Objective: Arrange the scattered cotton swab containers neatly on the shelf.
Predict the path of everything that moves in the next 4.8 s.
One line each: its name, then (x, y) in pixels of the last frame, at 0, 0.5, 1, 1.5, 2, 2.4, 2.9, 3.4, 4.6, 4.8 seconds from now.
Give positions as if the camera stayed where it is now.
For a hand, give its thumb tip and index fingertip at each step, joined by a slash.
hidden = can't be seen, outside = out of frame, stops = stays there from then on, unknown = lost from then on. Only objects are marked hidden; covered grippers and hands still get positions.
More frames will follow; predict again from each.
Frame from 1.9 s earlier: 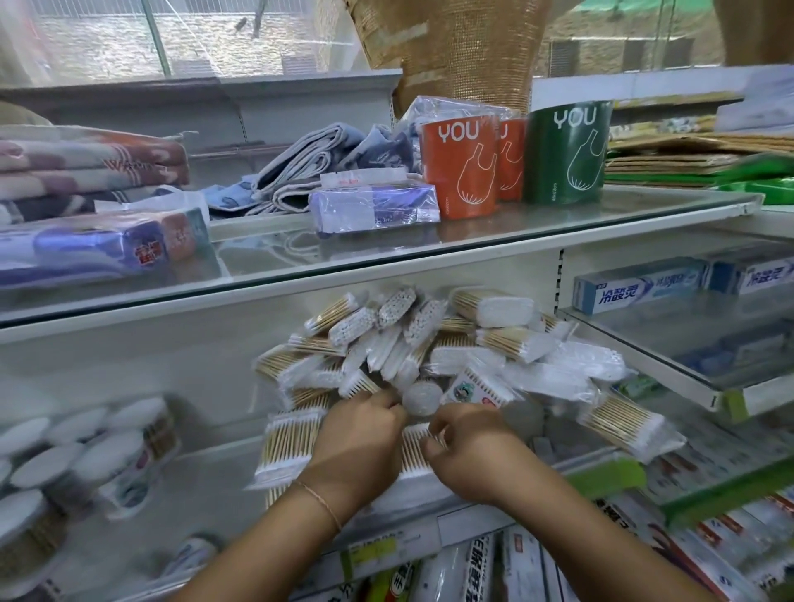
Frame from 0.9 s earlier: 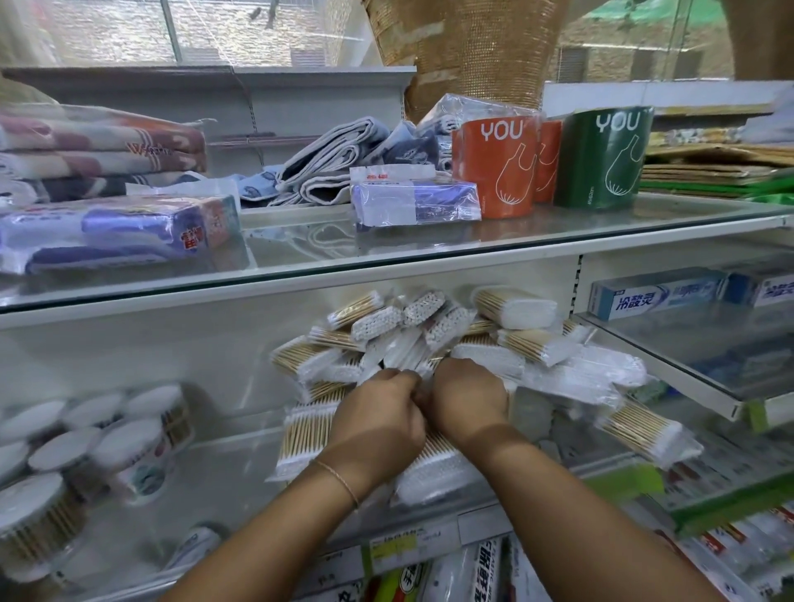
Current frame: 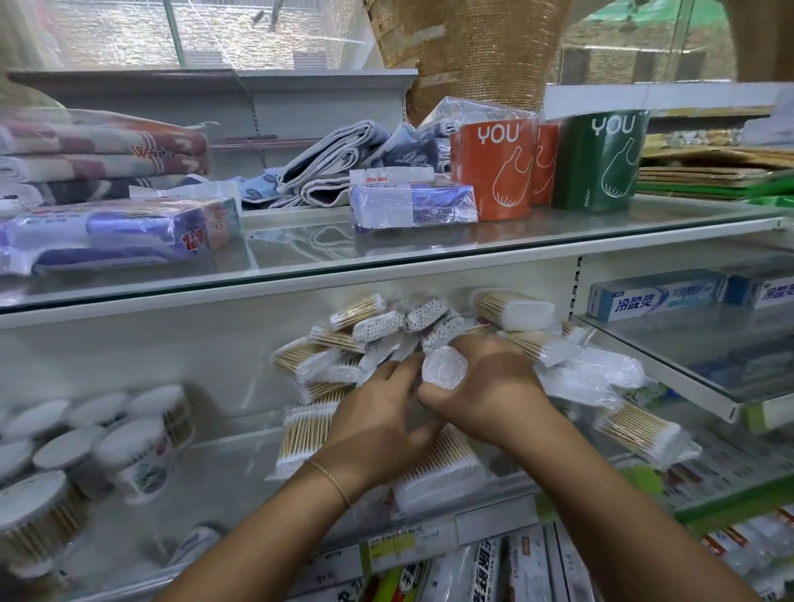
round cotton swab container: (444, 370) (356, 348) (172, 430) (108, 484) (125, 480) (96, 516) stops
left hand: (446, 410)/(428, 343) (369, 383)/(323, 302) (189, 465)/(155, 384) (104, 529)/(115, 465) (97, 576)/(108, 513) (168, 507)/(173, 440) (453, 440)/(453, 394) (551, 431)/(544, 432) (464, 390)/(473, 382) (466, 388)/(471, 369)
right hand: (416, 382)/(441, 355) (323, 364)/(355, 292) (139, 446)/(168, 407) (78, 503)/(96, 479) (119, 507)/(105, 472) (170, 468)/(166, 408) (460, 401)/(459, 373) (565, 432)/(546, 410) (464, 378)/(471, 391) (463, 383)/(483, 402)

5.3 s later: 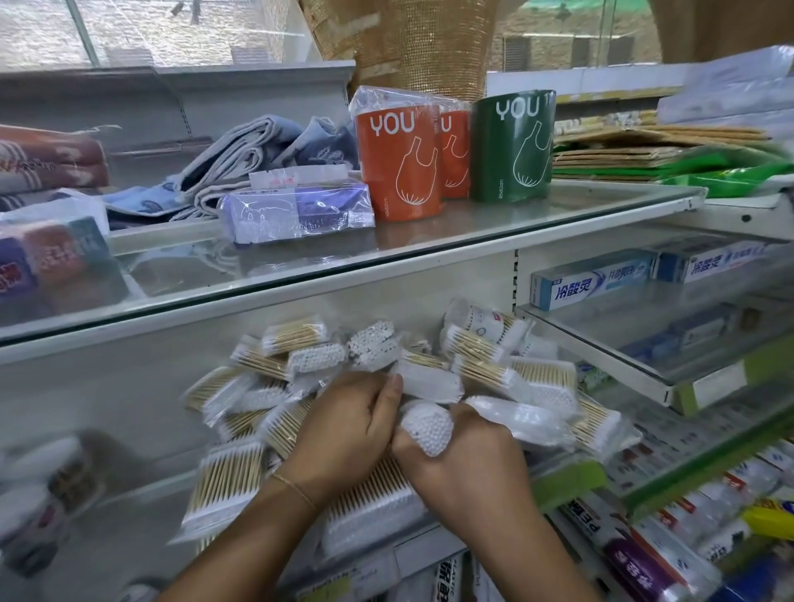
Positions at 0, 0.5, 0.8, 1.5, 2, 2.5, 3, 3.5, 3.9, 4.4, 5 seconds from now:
round cotton swab container: (427, 428) (413, 387) (360, 385) (152, 425) (149, 438) (144, 428) (121, 452) stops
round cotton swab container: (481, 325) (481, 325) (481, 325) (481, 325) (481, 325) (481, 325) (481, 325) (481, 325) (458, 317) (439, 286) (254, 366)
left hand: (398, 375)/(398, 406) (351, 364)/(372, 356) (299, 395)/(310, 341) (8, 497)/(61, 445) (31, 493)/(59, 420) (46, 477)/(73, 399) (225, 423)/(249, 364) (356, 378)/(360, 317) (367, 380)/(368, 323) (353, 381)/(354, 324) (215, 406)/(217, 344)
right hand: (391, 422)/(437, 422) (386, 412)/(430, 368) (325, 412)/(360, 350) (64, 455)/(109, 396) (68, 463)/(107, 433) (72, 467)/(91, 426) (253, 364)/(253, 330) (443, 312)/(450, 278) (452, 331)/(450, 295) (428, 299)/(434, 269) (191, 374)/(246, 333)

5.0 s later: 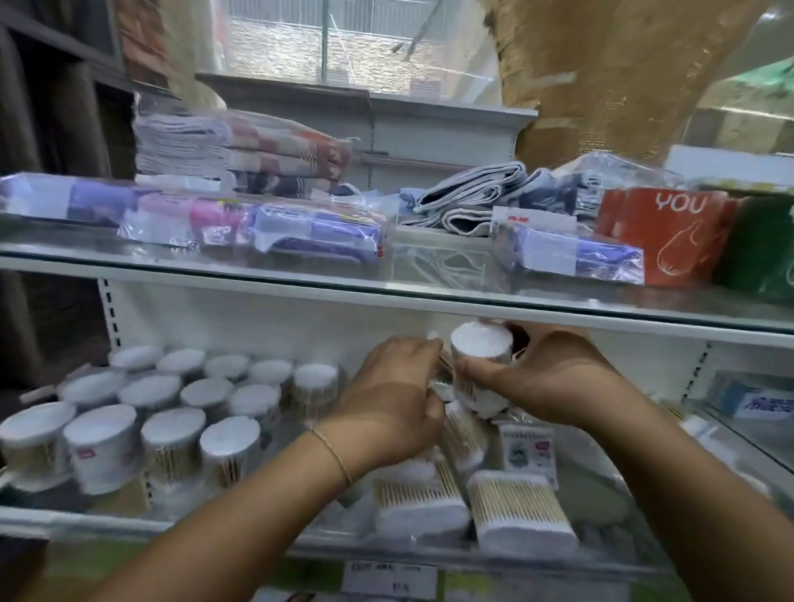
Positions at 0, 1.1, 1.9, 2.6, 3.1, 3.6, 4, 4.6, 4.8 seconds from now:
round cotton swab container: (481, 364) (313, 409) (302, 413) stops
large cotton swab packet: (708, 525) (708, 525) (708, 525) (708, 525) (708, 525) (723, 554) (670, 545) stops
left hand: (440, 384)/(447, 335) (295, 410)/(305, 396) (399, 391)/(421, 362) (597, 412)/(592, 382) (666, 467)/(654, 446) (750, 527)/(726, 449) (697, 497)/(664, 429) (684, 474)/(643, 413) (681, 474)/(636, 398)
right hand: (449, 353)/(473, 335) (297, 418)/(317, 387) (390, 389)/(388, 351) (721, 444)/(708, 416) (662, 451)/(648, 452) (724, 427)/(731, 411) (701, 430)/(713, 425) (686, 437)/(695, 426) (673, 434)/(690, 425)

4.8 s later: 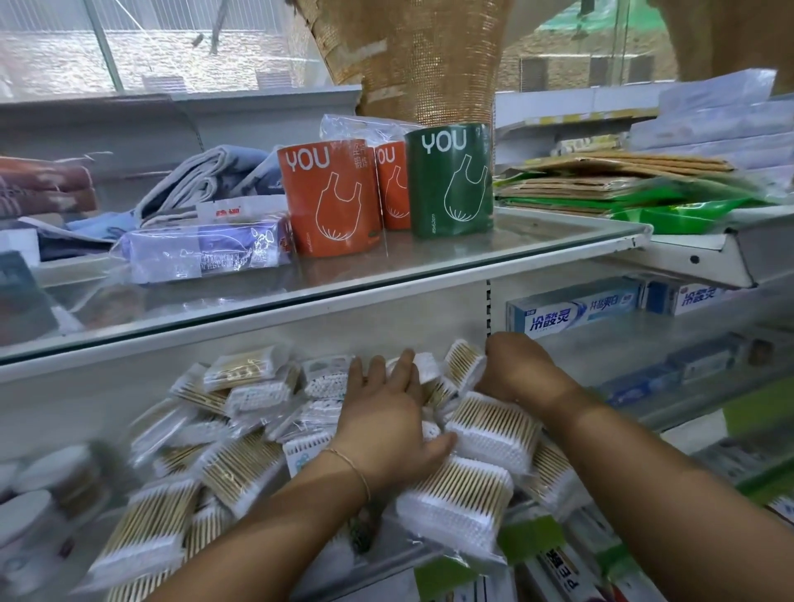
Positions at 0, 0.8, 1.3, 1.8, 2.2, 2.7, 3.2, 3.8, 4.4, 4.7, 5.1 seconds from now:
round cotton swab container: hidden (485, 332) (482, 327) (396, 334) (219, 402) outside outside (19, 576) (46, 563) outside outside
left hand: (454, 427)/(419, 361) (457, 435)/(438, 378) (438, 434)/(435, 393) (356, 419)/(352, 384) (205, 453)/(151, 340) outside outside outside outside/(3, 540) (99, 480)/(101, 408) (209, 429)/(188, 372)
right hand: (471, 380)/(486, 364) (476, 336)/(494, 299) (478, 330)/(494, 299) (379, 322)/(413, 330) (191, 376)/(226, 352) outside outside outside outside (142, 421)/(173, 380) (214, 415)/(241, 338)

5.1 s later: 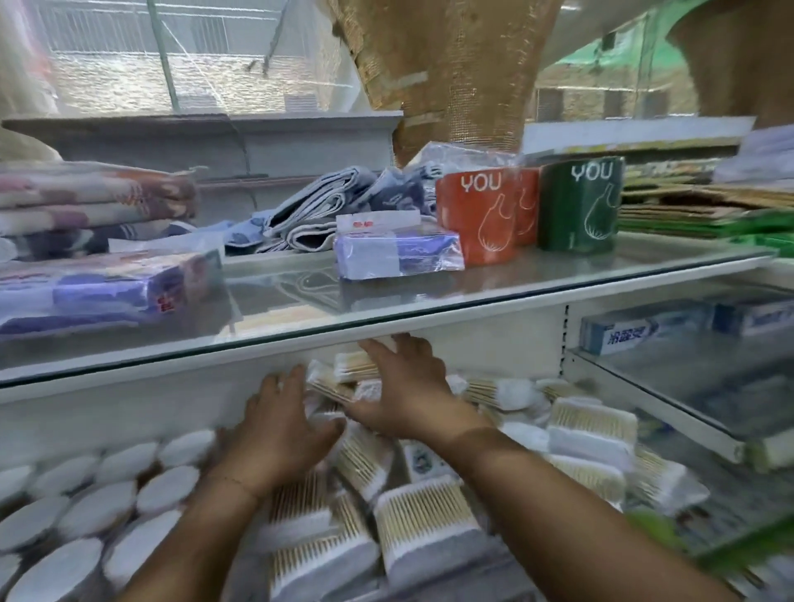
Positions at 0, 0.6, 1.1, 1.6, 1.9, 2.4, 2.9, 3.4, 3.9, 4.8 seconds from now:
small cotton swab packet: (499, 393) (499, 393) (499, 393) (508, 396) (507, 394) (511, 397) (511, 336) (373, 340) (257, 361) (217, 429)
small cotton swab packet: hidden hidden hidden hidden (534, 364) (536, 364) (556, 348) (450, 336) (408, 358) (393, 354)
left hand: (346, 415)/(311, 365) (372, 405)/(335, 353) (526, 386)/(505, 327) (522, 402)/(501, 380) (508, 400)/(494, 379) (507, 396)/(501, 378) (499, 350)/(501, 307) (387, 326)/(360, 371) (250, 379)/(242, 361) (188, 414)/(183, 416)
right hand: (347, 404)/(362, 336) (419, 348)/(426, 318) (542, 362)/(547, 349) (542, 396)/(553, 391) (533, 377)/(538, 379) (521, 345)/(521, 353) (539, 324)/(530, 329) (444, 344)/(451, 331) (399, 338)/(416, 360) (361, 363)/(375, 337)

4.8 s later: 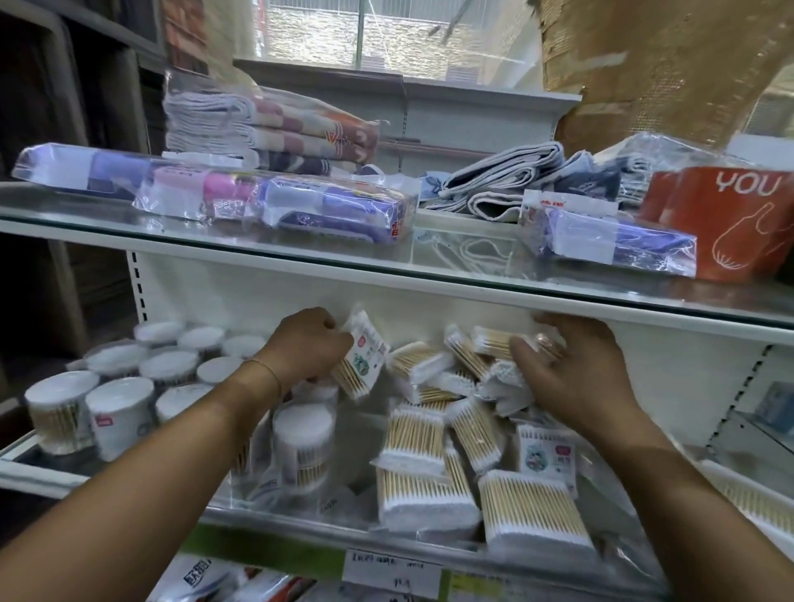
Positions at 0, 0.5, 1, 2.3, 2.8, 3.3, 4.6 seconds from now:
small cotton swab packet: (360, 354) (358, 416) hidden (367, 390) stops
bunch of small cotton swab packets: (488, 355) (488, 355) (463, 364) (604, 352) (667, 363) (682, 395) (673, 396)
left hand: (345, 332)/(338, 333) (390, 367)/(380, 351) (460, 389)/(453, 346) (533, 345)/(531, 309) (608, 380)/(607, 330) (673, 416)/(658, 361) (664, 424)/(647, 359)
right hand: (512, 341)/(530, 321) (482, 396)/(462, 314) (474, 374)/(452, 312) (617, 376)/(631, 347) (677, 401)/(731, 346) (679, 444)/(709, 394) (740, 379)/(707, 418)

